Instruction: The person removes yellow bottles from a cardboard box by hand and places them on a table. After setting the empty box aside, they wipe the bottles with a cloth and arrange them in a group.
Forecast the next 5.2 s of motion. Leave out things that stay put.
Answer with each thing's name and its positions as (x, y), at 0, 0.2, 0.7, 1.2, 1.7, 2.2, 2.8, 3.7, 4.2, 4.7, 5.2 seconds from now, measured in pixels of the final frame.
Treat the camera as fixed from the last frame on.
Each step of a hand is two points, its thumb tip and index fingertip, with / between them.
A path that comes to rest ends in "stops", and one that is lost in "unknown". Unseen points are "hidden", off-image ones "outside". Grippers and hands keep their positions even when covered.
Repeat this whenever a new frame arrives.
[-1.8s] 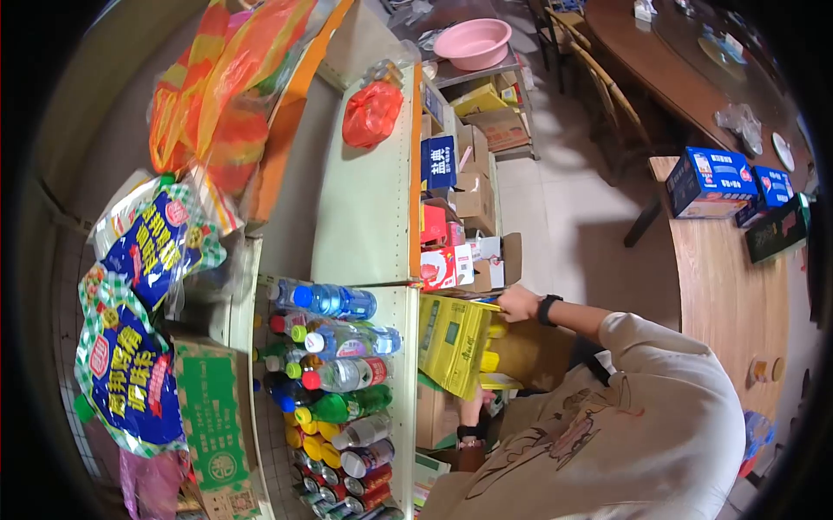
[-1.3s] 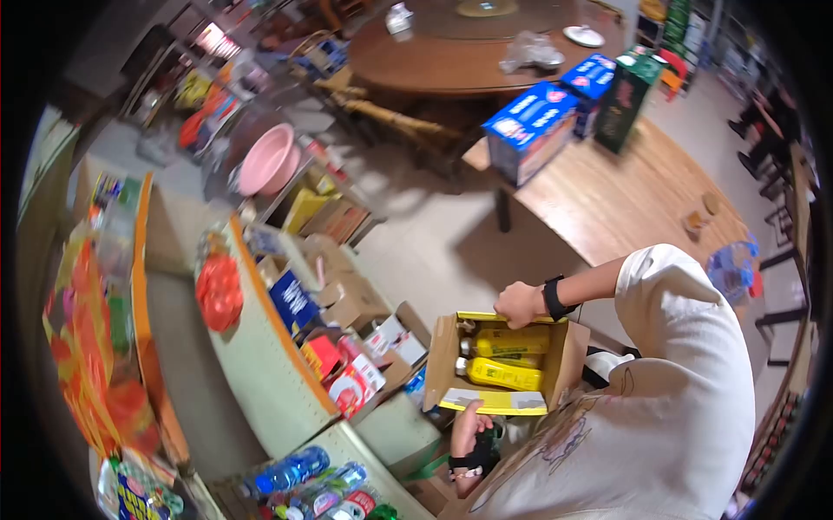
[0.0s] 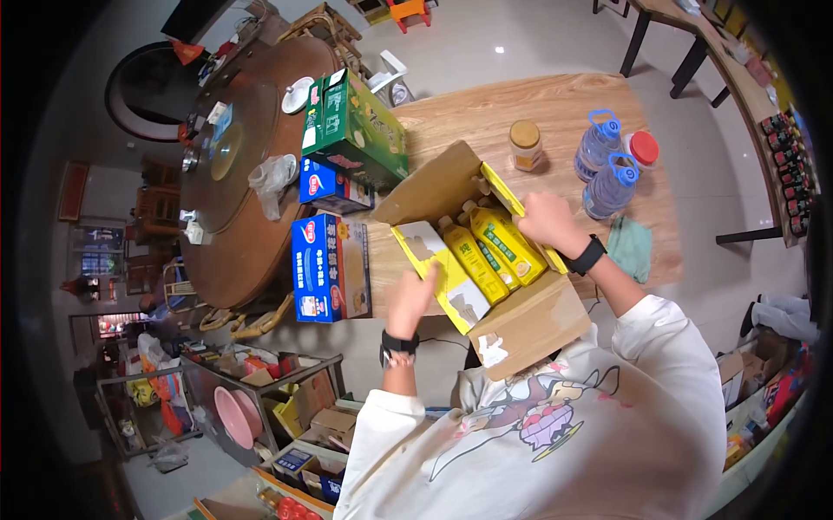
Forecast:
yellow cardboard box: (488, 257) (473, 251) (460, 224) (441, 160) (437, 140) (423, 139) (426, 138) (393, 147) (414, 142) (418, 147) (426, 143)
yellow bottle with white cap: hidden hidden hidden hidden (417, 155) (418, 159) (405, 144) (355, 253) (384, 215) (377, 215) (377, 215)
left hand: (436, 265)/(428, 283) (456, 303)/(451, 314) (419, 251)/(419, 264) (400, 179)/(397, 188) (395, 166)/(393, 171) (390, 170)/(391, 176) (394, 173)/(397, 179) (374, 265)/(354, 235) (388, 226)/(378, 198) (358, 190)/(346, 168) (423, 147)/(437, 147)
right hand: (519, 217)/(527, 216) (535, 266)/(532, 245) (521, 271)/(521, 244) (495, 192)/(499, 155) (487, 163)/(488, 131) (410, 155)/(436, 145) (404, 157)/(417, 122) (371, 260)/(340, 225) (440, 159)/(437, 126) (450, 164)/(473, 110) (451, 164)/(472, 121)

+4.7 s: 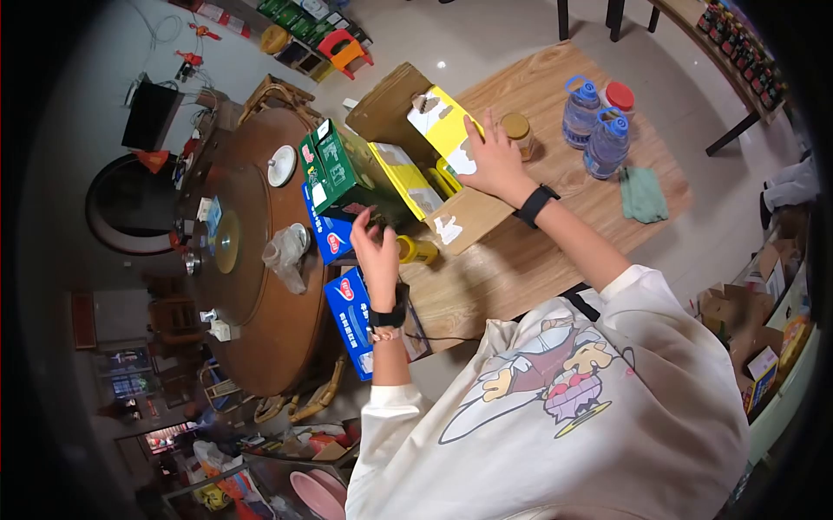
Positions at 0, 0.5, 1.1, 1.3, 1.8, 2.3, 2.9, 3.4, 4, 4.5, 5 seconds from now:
yellow cardboard box: (429, 169) (436, 163) (448, 158) (456, 140) (450, 151) (450, 151) (450, 151) (450, 151) (450, 151) (450, 151) (442, 153)
yellow bottle with white cap: (416, 251) (416, 251) (416, 251) (416, 251) (416, 251) (416, 251) (416, 251) (391, 238) (408, 261) stops
yellow bottle with white cap: hidden hidden hidden (470, 157) (465, 150) (399, 238) (472, 285) (457, 248) (431, 247) stops
left hand: (390, 228)/(369, 210) (432, 168)/(444, 165) (464, 150)/(468, 105) (456, 129)/(451, 138) (471, 133)/(441, 137) (422, 257)/(357, 241) (468, 297)/(436, 278) (404, 238)/(375, 258) (420, 263)/(397, 257) (455, 289)/(463, 284) (453, 143)/(441, 140)
right hand: (465, 174)/(469, 116) (468, 173)/(472, 127) (496, 129)/(499, 96) (531, 108)/(522, 75) (530, 176)/(535, 139) (479, 265)/(488, 223) (469, 296)/(463, 279) (451, 262)/(448, 244) (426, 255)/(421, 240) (431, 290)/(429, 269) (456, 204)/(461, 192)

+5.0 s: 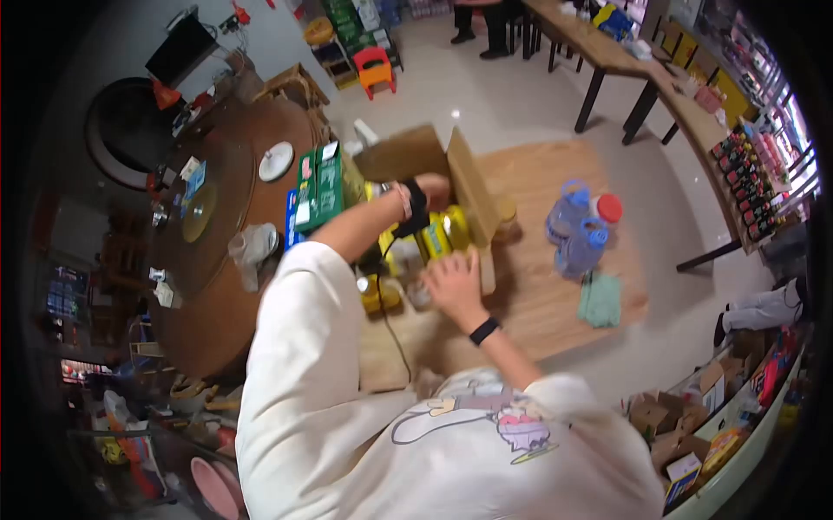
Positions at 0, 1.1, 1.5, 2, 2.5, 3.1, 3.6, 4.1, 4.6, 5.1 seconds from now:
yellow bottle with white cap: hidden (441, 236) (332, 284) (381, 338) (379, 314) stops
yellow bottle with white cap: hidden hidden hidden hidden hidden hidden hidden (454, 235) (452, 212) (390, 375)
left hand: (442, 207)/(432, 201) (451, 234)/(435, 224) (314, 302)/(301, 277) (391, 343)/(376, 329) (386, 315)/(373, 312) (386, 289)/(377, 298) (464, 220)/(457, 224) (459, 199)/(461, 212) (441, 225)/(441, 197) (375, 393)/(397, 365)
right hand: (427, 268)/(435, 259) (421, 272)/(427, 266) (396, 309)/(412, 263) (393, 337)/(385, 325) (395, 322)/(399, 307) (437, 263)/(437, 255) (438, 271)/(439, 260) (435, 267)/(435, 258) (460, 263)/(460, 241) (409, 393)/(393, 357)

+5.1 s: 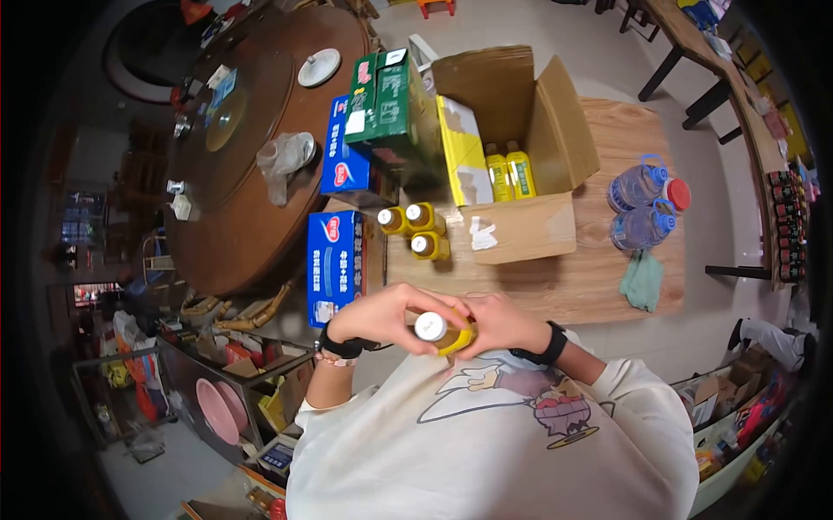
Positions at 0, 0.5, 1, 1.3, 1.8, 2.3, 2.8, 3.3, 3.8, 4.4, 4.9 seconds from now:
yellow cardboard box: (508, 159) (508, 159) (508, 159) (508, 159) (508, 156) (504, 140) (500, 143) (508, 136) (512, 151) stops
yellow bottle with white cap: (445, 331) (402, 286) (401, 251) stops
yellow bottle with white cap: hidden hidden hidden hidden hidden hidden (487, 203) (525, 184) (458, 244) (442, 270) (437, 269)
left hand: (433, 357)/(463, 326) (393, 297)/(387, 283) (394, 257)/(391, 245) (393, 251)/(390, 228) (516, 160)/(514, 156) (508, 166)/(503, 165) (497, 168)/(494, 168) (537, 180)/(534, 160) (442, 327)/(439, 289) (424, 296)/(424, 285) (428, 284)/(425, 269)
right hand: (458, 351)/(447, 307) (407, 293)/(402, 271) (432, 287)/(445, 262) (426, 308)/(418, 294) (506, 210)/(516, 218) (505, 209)/(513, 217) (506, 208)/(512, 216) (508, 204)/(516, 215) (489, 285)/(493, 224) (443, 281)/(447, 266) (448, 287)/(449, 277)

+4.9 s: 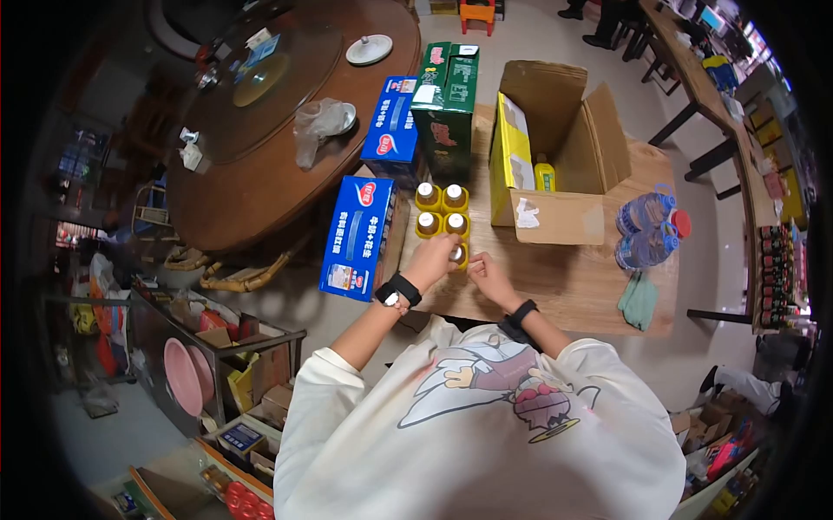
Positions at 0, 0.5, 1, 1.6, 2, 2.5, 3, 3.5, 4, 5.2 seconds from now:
yellow cardboard box: (553, 159) (550, 150) (544, 143) (544, 142) (548, 142) (552, 153) (552, 153) (552, 153) (552, 153) (543, 147)
yellow bottle with white cap: (544, 175) (544, 175) (536, 203) (540, 196) (551, 181) (594, 170) (424, 278) (419, 261) (427, 252) (427, 251)
left hand: (457, 261)/(457, 247) (593, 160)/(582, 156) (542, 172)/(538, 178) (555, 164)/(554, 177) (567, 173)/(553, 164) (596, 182)/(601, 147) (435, 287)/(435, 255) (419, 270)/(416, 248) (424, 259)/(422, 237) (486, 135)/(469, 119)
right hand: (470, 272)/(471, 263) (556, 192)/(560, 192) (547, 199)/(554, 205) (548, 195)/(552, 201) (550, 196)/(553, 201) (568, 204)/(604, 184) (447, 304)/(454, 281) (458, 284)/(468, 244) (453, 269)/(464, 240) (552, 161)/(556, 131)

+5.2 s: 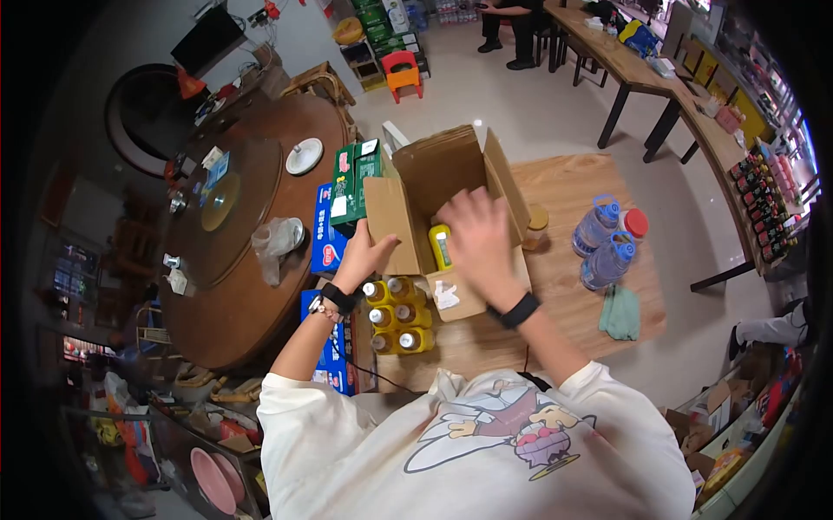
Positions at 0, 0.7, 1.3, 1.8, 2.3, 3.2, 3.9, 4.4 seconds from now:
yellow cardboard box: (453, 221) (472, 229) (468, 225) (469, 224) (468, 215) (475, 228) stops
yellow bottle with white cap: (442, 247) (442, 247) (442, 247) (442, 247) (457, 257) (403, 335) (421, 368) (416, 363)
left hand: (393, 233)/(378, 220) (442, 260)/(418, 274) (434, 260)/(424, 279) (469, 204)/(462, 214) (468, 227)/(460, 232) (386, 317)/(370, 322) (422, 368)/(407, 363) (417, 364)/(406, 351)
right hand: (453, 239)/(447, 210) (523, 243)/(530, 231) (519, 239)/(526, 224) (521, 240)/(529, 225) (521, 241)/(528, 225) (509, 257)/(515, 231) (431, 392)/(435, 382) (431, 390)/(433, 382)

